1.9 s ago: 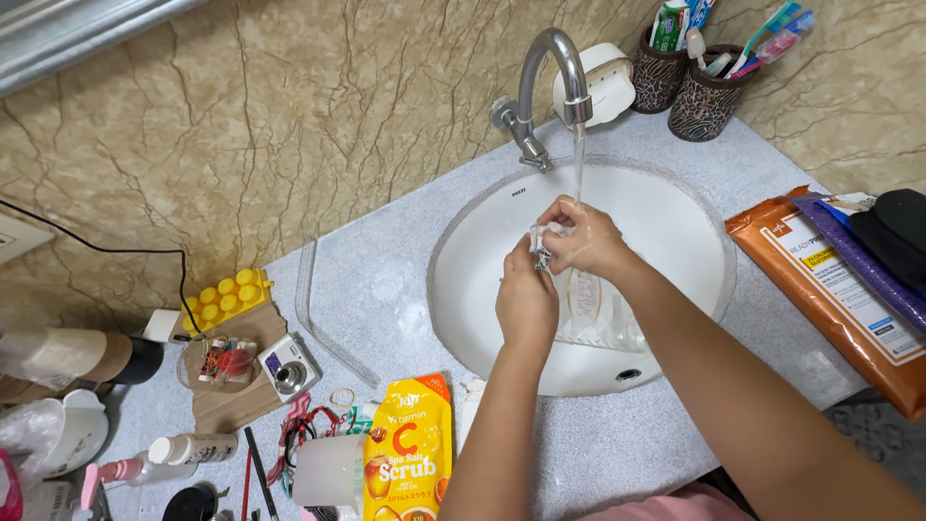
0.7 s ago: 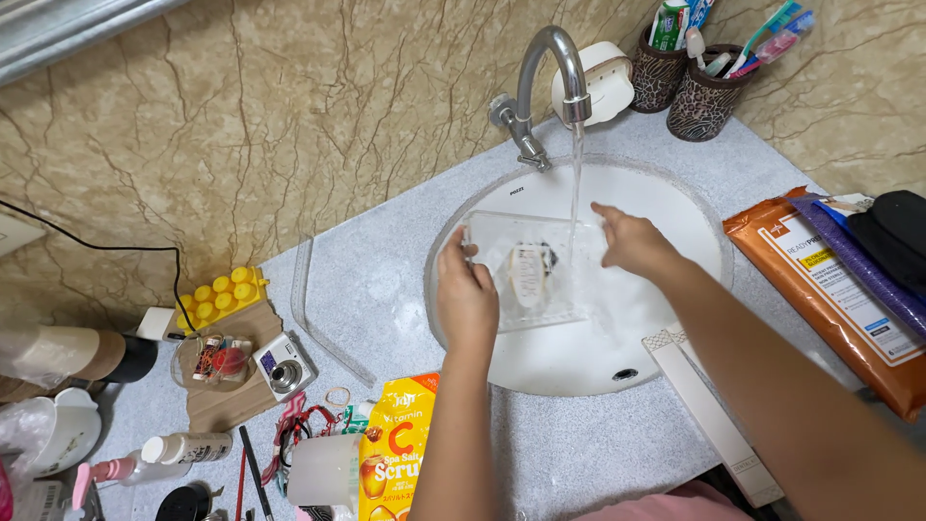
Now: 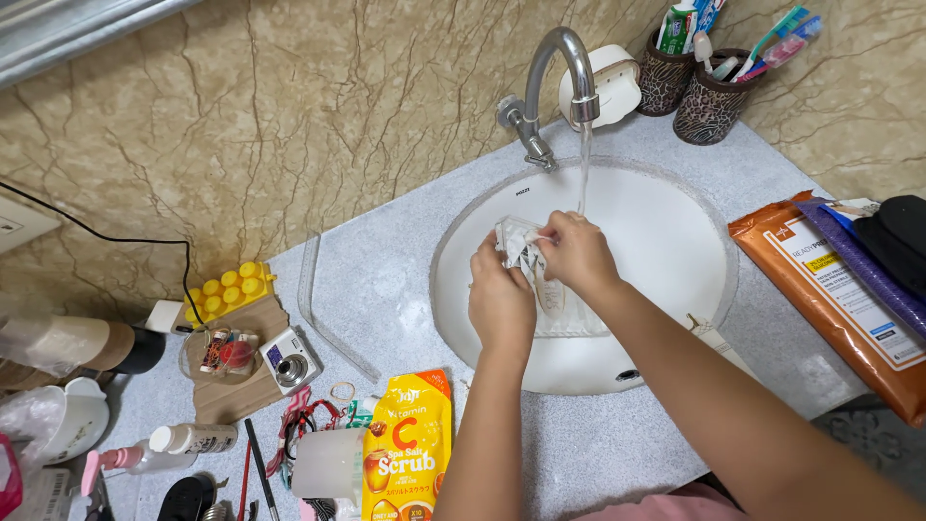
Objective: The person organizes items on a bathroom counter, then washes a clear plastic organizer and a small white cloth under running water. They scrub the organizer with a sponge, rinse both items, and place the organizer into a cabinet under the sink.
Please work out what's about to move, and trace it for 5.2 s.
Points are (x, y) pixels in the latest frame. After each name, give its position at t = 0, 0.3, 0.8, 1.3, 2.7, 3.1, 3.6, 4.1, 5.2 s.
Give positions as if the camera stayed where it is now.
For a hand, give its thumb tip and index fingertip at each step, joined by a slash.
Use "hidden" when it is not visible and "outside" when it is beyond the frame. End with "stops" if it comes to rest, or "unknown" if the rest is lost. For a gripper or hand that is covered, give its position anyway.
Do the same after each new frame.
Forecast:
clear plastic organizer tray: (553, 287) (533, 279) (524, 256) (486, 246) (411, 236) (449, 244) (607, 235) (663, 233) (679, 208)
small white cloth: (521, 243) (587, 232) (593, 205) (556, 267) hidden (391, 345) stops
left hand: (511, 272)/(492, 236) (491, 269)/(477, 230) (492, 253)/(492, 214) (454, 267)/(451, 226) (379, 248)/(359, 235) (393, 237)/(367, 215) (526, 236)/(519, 247) (593, 232)/(591, 230) (597, 244)/(589, 249)
right hand: (537, 242)/(546, 238) (573, 237)/(587, 231) (572, 203)/(568, 209) (554, 239)/(556, 253) (381, 365)/(369, 328) (537, 319)/(530, 290) (688, 208)/(690, 176) (731, 231)/(741, 186) (767, 232)/(790, 191)

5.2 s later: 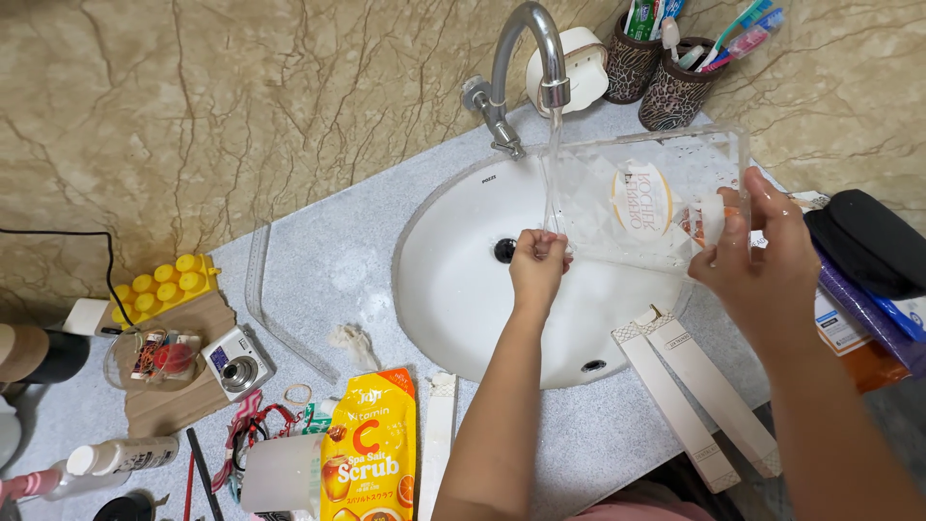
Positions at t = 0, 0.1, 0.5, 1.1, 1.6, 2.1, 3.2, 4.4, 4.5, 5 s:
clear plastic organizer tray: (644, 200) (645, 200) (624, 224) (659, 215) (629, 229) (580, 235) (398, 260) (515, 242) (530, 243) (570, 245)
left hand: (562, 235)/(555, 241) (557, 234)/(551, 243) (550, 235)/(549, 230) (541, 235)/(553, 245) (547, 267)/(547, 270) (528, 281)/(521, 272) (335, 247)/(327, 241) (451, 294)/(436, 266) (475, 297)/(458, 273) (513, 280)/(499, 274)
right hand: (729, 225)/(753, 185) (724, 217)/(751, 180) (711, 241)/(729, 201) (756, 228)/(780, 194) (711, 240)/(727, 203) (638, 247)/(646, 201) (499, 304)/(469, 266) (566, 212)/(564, 162) (586, 229)/(579, 152) (636, 231)/(623, 175)

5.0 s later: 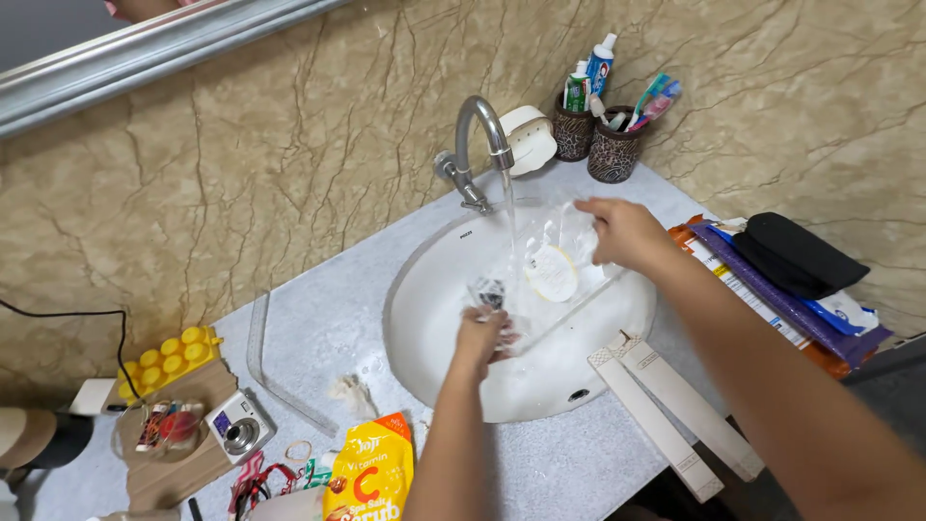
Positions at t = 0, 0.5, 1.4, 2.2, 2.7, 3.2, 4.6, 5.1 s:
clear plastic organizer tray: (547, 275) (455, 279) (486, 314) (461, 285) (466, 283) (450, 312) (274, 503) outside
left hand: (503, 313)/(490, 310) (400, 300)/(400, 283) (427, 344)/(434, 322) (446, 367)/(380, 338) (435, 349)/(414, 319) (447, 412)/(412, 355) (249, 470)/(251, 473) outside
right hand: (600, 254)/(580, 209) (530, 218)/(538, 211) (516, 234)/(513, 219) (519, 303)/(521, 281) (513, 330)/(491, 295) (516, 330)/(495, 296) (465, 428)/(472, 318) outside/(574, 510)

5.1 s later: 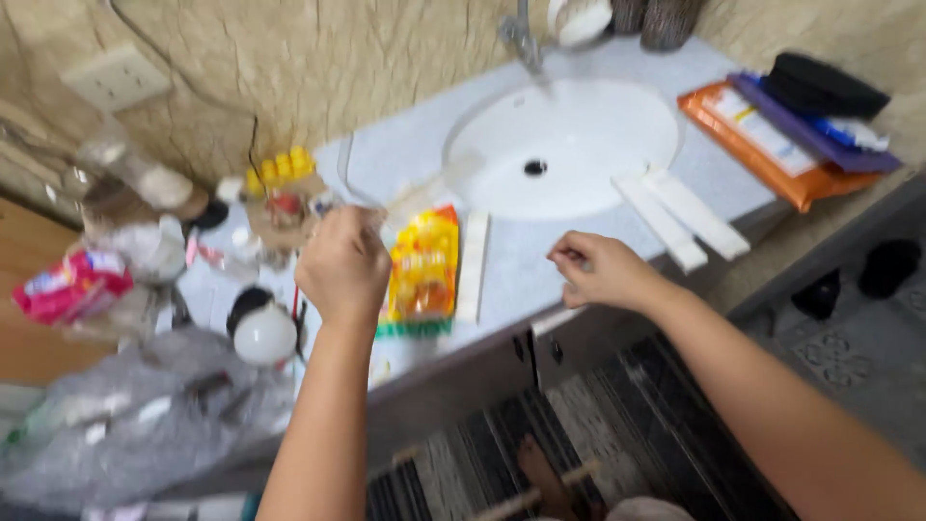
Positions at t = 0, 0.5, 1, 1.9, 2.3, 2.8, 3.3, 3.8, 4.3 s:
clear plastic organizer tray: (420, 195) (398, 463) (502, 479) (577, 377) (606, 362) (592, 335) (591, 323) (609, 321) (619, 342)
grey cabinet door: (586, 342) (597, 331) (704, 351) (773, 316) stops
pastel multicolored towel: hidden hidden (608, 306) (620, 314) (619, 311) (636, 292) (633, 292) (627, 293) (644, 307)
left hand: (357, 221)/(360, 220) (329, 505)/(325, 502) (459, 484)/(459, 478) (540, 374)/(530, 375) (559, 319)/(544, 335) (564, 322)/(550, 325) (554, 305)/(533, 306) (639, 329)/(579, 301) (579, 341)/(550, 348)
right hand: (559, 268)/(555, 260) (542, 396)/(537, 362) (683, 512)/(702, 485) (656, 287)/(662, 290) (596, 346)/(590, 347) (567, 316)/(569, 290) (590, 318)/(592, 306) (597, 313)/(592, 295) (635, 288)/(639, 281)

